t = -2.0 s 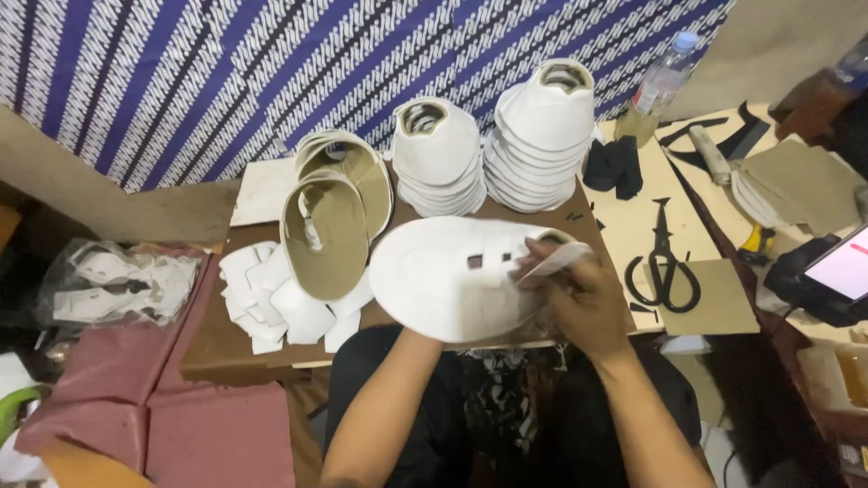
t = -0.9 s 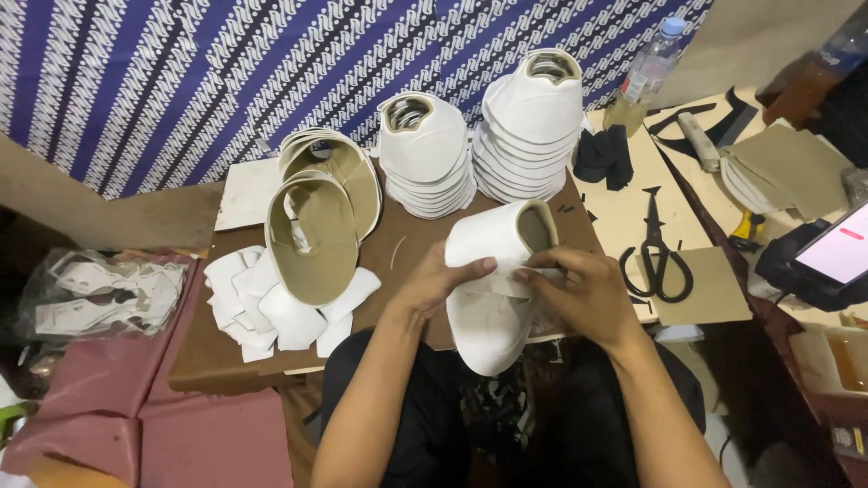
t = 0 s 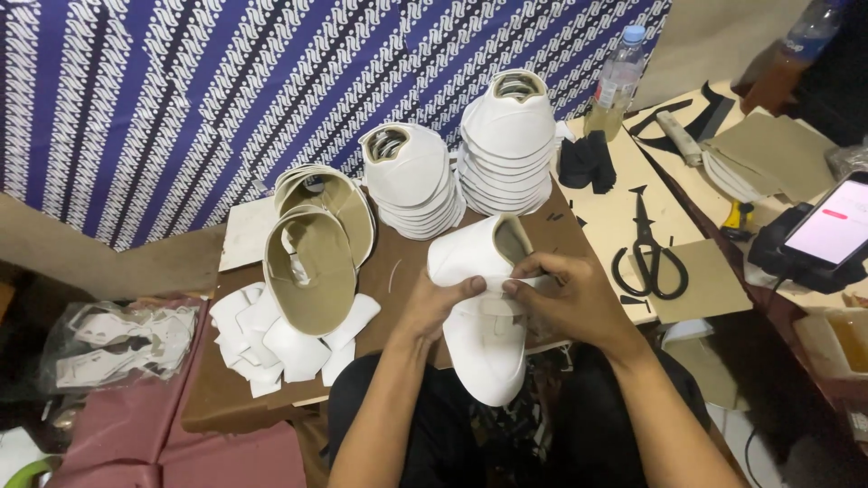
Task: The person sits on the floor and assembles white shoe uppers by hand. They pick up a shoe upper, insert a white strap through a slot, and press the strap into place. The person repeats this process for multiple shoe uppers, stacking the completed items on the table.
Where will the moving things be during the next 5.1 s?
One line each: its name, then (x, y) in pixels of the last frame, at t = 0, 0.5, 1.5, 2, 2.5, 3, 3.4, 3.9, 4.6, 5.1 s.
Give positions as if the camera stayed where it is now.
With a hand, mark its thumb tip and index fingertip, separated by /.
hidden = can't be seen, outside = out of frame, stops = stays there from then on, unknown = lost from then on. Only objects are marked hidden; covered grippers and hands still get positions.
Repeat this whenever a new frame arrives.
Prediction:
white strapped shoe upper: (484, 306) (482, 312) (460, 337) (431, 357) (451, 269) (482, 287) (478, 288) (471, 273) (473, 279) (465, 242)
left hand: (497, 279)/(481, 251) (492, 277)/(468, 253) (466, 306)/(467, 260) (436, 269)/(473, 265) (425, 257)/(429, 228) (433, 293)/(450, 272) (433, 274)/(440, 274) (432, 262)/(433, 262) (446, 290)/(449, 250) (408, 242)/(422, 214)
right hand: (504, 292)/(507, 282) (508, 280)/(512, 273) (504, 334)/(507, 324) (507, 342)/(505, 329) (542, 265)/(540, 256) (521, 284)/(507, 286) (520, 281)/(506, 282) (510, 335)/(503, 266) (518, 281)/(507, 256) (548, 245)/(514, 222)

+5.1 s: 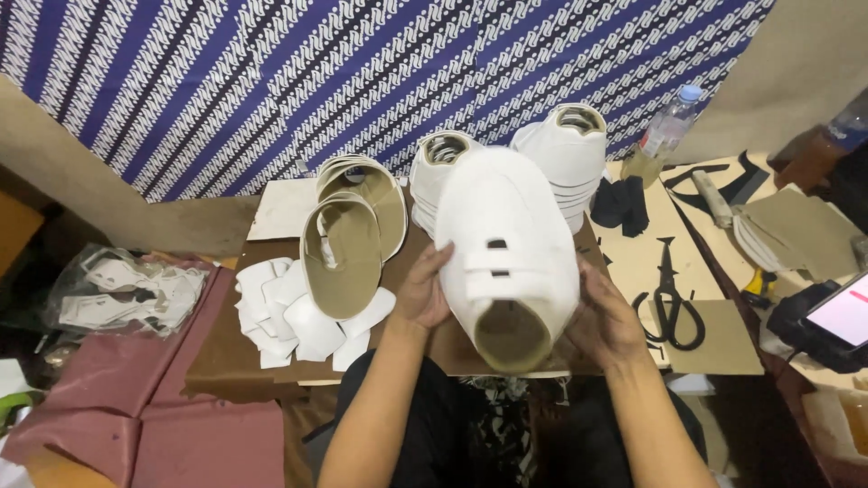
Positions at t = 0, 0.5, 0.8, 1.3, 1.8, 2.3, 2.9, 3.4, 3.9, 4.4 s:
white strapped shoe upper: (505, 255) (441, 163) (439, 162) (450, 150) (453, 157) stops
white strapped shoe upper: (342, 258) (342, 258) (342, 258) (342, 258) (331, 252) (340, 197) (525, 311) (532, 277) (507, 283) (517, 290)
left hand: (453, 244)/(469, 221) (410, 137)/(411, 147) (378, 160)/(367, 162) (478, 149)/(441, 108) (332, 185)/(348, 212) (297, 212)/(308, 196) (458, 309)/(479, 272) (488, 268)/(506, 248) (506, 294)/(502, 271) (538, 298)/(504, 273)
right hand: (587, 272)/(555, 245) (575, 281)/(543, 240) (575, 283)/(545, 257) (566, 289)/(535, 268) (546, 300)/(520, 276) (541, 299)/(509, 285) (564, 314)/(542, 303) (597, 271)/(612, 241) (526, 306)/(541, 273) (531, 296)/(534, 297)

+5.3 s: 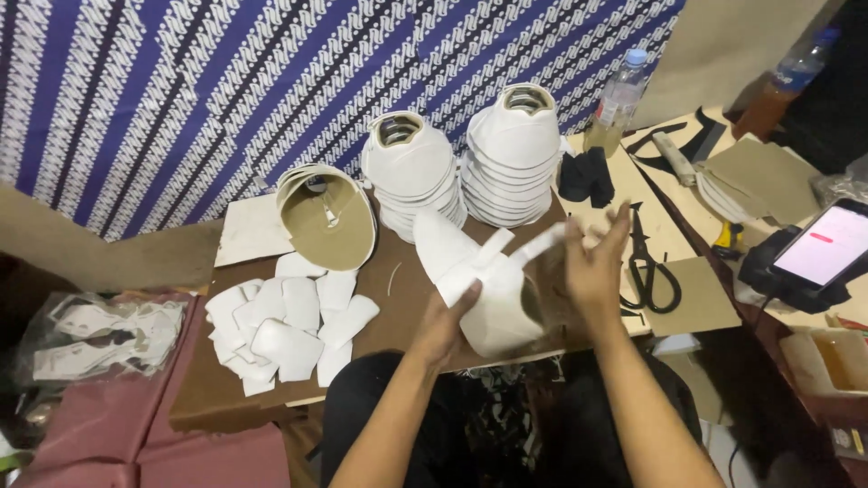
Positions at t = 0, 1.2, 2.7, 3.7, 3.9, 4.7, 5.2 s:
white strapped shoe upper: (480, 282) (480, 275) (471, 326) (471, 331) (463, 325) (475, 325) (478, 314)
left hand: (492, 277)/(482, 265) (498, 298)/(489, 311) (477, 298)/(463, 267) (487, 302)/(473, 271) (474, 296)/(459, 262) (479, 308)/(464, 270) (483, 295)/(472, 265)
right hand: (567, 222)/(607, 206) (586, 228)/(576, 229) (513, 297)/(508, 286) (495, 300)/(497, 292) (507, 300)/(498, 291) (497, 309)/(495, 296) (500, 298)/(493, 289)

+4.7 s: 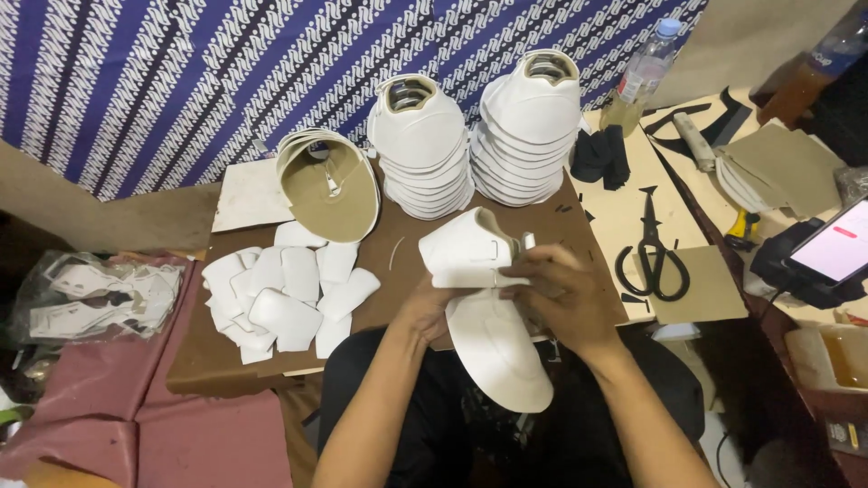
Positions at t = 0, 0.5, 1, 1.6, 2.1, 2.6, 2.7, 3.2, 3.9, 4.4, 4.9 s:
white strapped shoe upper: (484, 306) (488, 294) (484, 282) (508, 311) (505, 273) (492, 280) (492, 279) (494, 279) (484, 277) (478, 276) (469, 296)
left hand: (487, 287)/(473, 247) (492, 274)/(481, 243) (497, 265)/(467, 236) (482, 300)/(502, 266) (489, 321)/(503, 270) (483, 326)/(490, 291) (483, 327)/(489, 294) (490, 325)/(492, 290) (480, 319)/(484, 272) (480, 328)/(484, 268) (472, 355)/(485, 284)
right hand: (507, 290)/(506, 276) (511, 278)/(505, 269) (513, 252)/(517, 266) (548, 294)/(545, 292) (523, 308)/(518, 293) (497, 320)/(498, 311) (497, 319)/(498, 310) (494, 317)/(497, 308) (519, 316)/(522, 308) (517, 313)/(518, 301) (518, 324)/(519, 302)

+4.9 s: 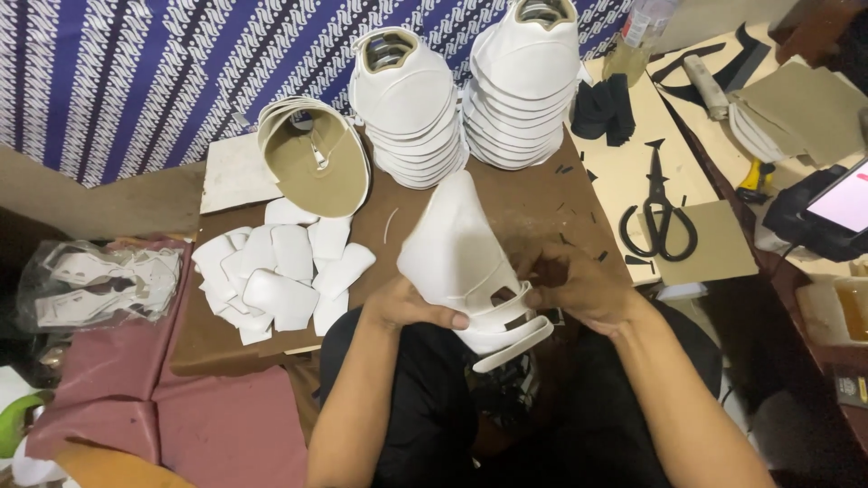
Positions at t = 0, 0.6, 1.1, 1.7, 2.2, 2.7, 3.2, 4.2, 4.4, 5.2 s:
white strapped shoe upper: (464, 271) (463, 267) (443, 221) (477, 233) (504, 319) (491, 307) (481, 289) stops
left hand: (469, 331)/(480, 257) (464, 323)/(480, 271) (454, 218)/(455, 201) (515, 281)/(479, 223) (463, 294)/(493, 268) (476, 277)/(498, 239) (483, 264)/(488, 234) (496, 244)/(491, 226) (501, 245)/(492, 230) (499, 247)/(486, 228)
right hand: (515, 298)/(516, 274) (513, 266)/(513, 269) (525, 265)/(528, 226) (622, 188)/(617, 193) (567, 199)/(556, 166) (550, 263)/(536, 212) (528, 270)/(531, 249) (528, 258)/(529, 245) (525, 254)/(531, 241) (531, 256)/(520, 246)

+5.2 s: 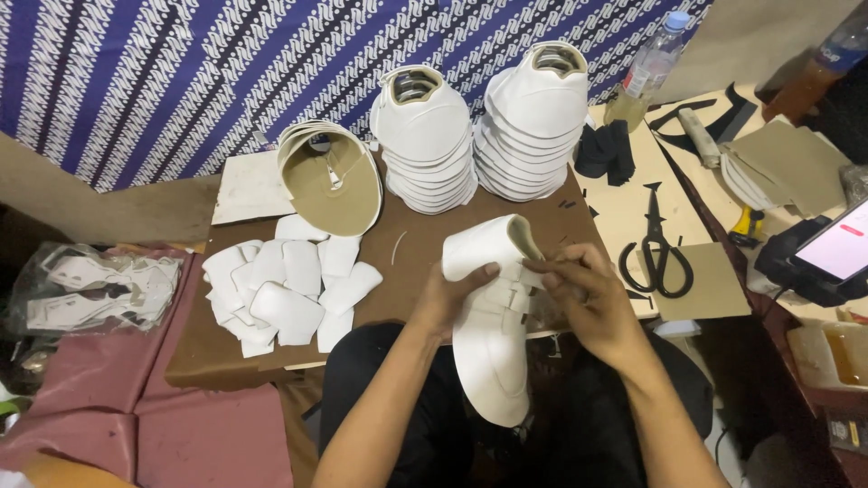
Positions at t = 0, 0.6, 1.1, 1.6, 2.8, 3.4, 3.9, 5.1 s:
white strapped shoe upper: (490, 314) (490, 311) (497, 314) (497, 278) (492, 331) (487, 336) (486, 339) (552, 272)
left hand: (511, 269)/(496, 252) (498, 272)/(491, 248) (518, 277)/(502, 248) (511, 274)/(484, 249) (448, 285)/(478, 266) (435, 293)/(467, 270) (432, 298)/(463, 272) (492, 230)/(471, 253)
right hand: (542, 279)/(532, 270) (548, 285)/(540, 265) (542, 291)/(540, 276) (517, 287)/(523, 265) (542, 305)/(541, 290) (546, 311)/(541, 295) (549, 318)/(567, 296) (491, 363)/(487, 347)

